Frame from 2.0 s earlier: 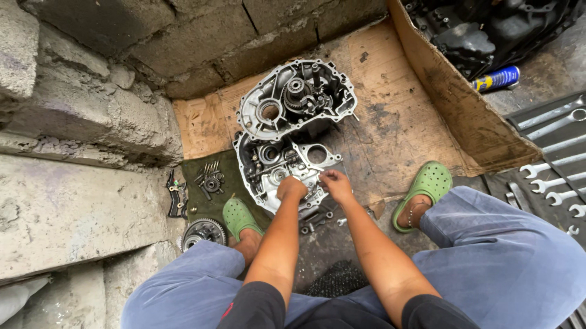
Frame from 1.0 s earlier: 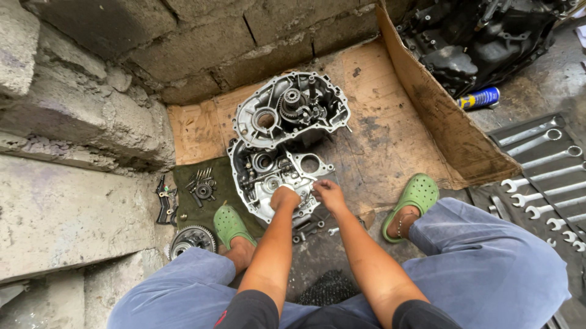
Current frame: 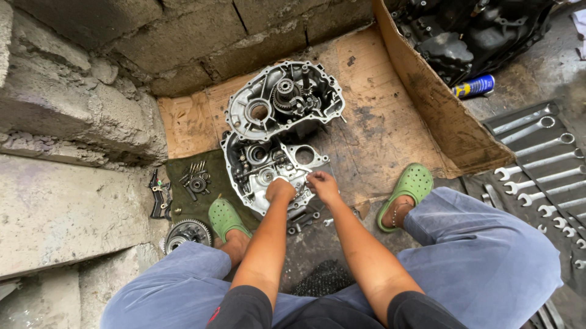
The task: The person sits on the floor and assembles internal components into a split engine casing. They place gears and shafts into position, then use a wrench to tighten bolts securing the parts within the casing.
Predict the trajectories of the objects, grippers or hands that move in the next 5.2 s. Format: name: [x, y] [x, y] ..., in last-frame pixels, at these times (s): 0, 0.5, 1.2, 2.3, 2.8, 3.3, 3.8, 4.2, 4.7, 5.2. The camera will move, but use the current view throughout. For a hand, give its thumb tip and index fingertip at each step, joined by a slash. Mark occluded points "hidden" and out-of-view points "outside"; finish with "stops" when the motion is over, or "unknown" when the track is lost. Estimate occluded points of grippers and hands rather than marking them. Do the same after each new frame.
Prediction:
small silver combination wrench: [331, 221] [331, 221] [331, 221] [331, 221] [331, 221] [331, 221] [331, 221] [331, 221] [354, 181] [273, 173]
small steel bolts: hidden hidden hidden hidden hidden hidden [260, 194] [250, 197] [257, 194] [260, 174]
left hand: [291, 190]/[285, 186] [293, 192]/[286, 188] [291, 190]/[286, 187] [294, 188]/[287, 185] [293, 188]/[285, 185] [299, 185]/[290, 184] [267, 190]/[266, 190] [258, 191]/[257, 191] [266, 188]/[265, 188] [271, 164]/[275, 165]
right hand: [304, 171]/[304, 171] [302, 171]/[303, 171] [302, 170]/[303, 171] [301, 171]/[302, 172] [301, 171]/[302, 171] [303, 169]/[303, 174] [332, 214]/[333, 205] [335, 210]/[335, 209] [344, 176]/[347, 181] [269, 177]/[268, 175]

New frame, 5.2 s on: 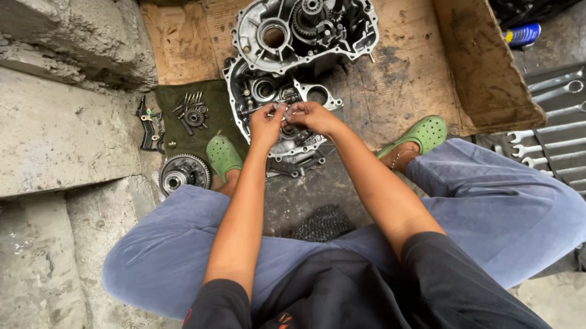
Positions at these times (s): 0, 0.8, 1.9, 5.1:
small silver combination wrench: [289, 113] [295, 113] [318, 96] [540, 217]
small steel bolts: [272, 112] [264, 125] [268, 120] hidden
left hand: [286, 102]/[289, 103] [274, 119]/[272, 116] [278, 115]/[276, 111] unknown
right hand: [283, 117]/[281, 115] [288, 118]/[296, 114] [309, 97]/[311, 98] [557, 242]/[558, 250]

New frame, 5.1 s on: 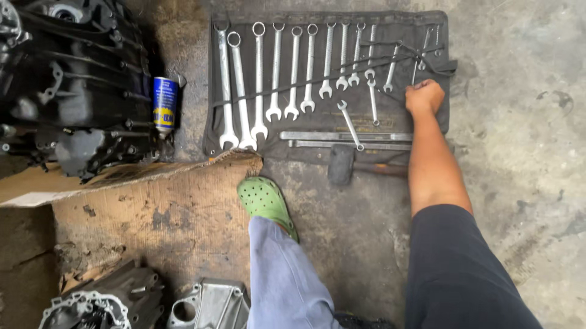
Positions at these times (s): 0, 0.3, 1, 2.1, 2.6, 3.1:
short silver ring-ended wrench: [414, 75] [406, 110] outside outside outside outside
right hand: [408, 86]/[417, 88] [400, 121]/[402, 121] outside outside outside outside

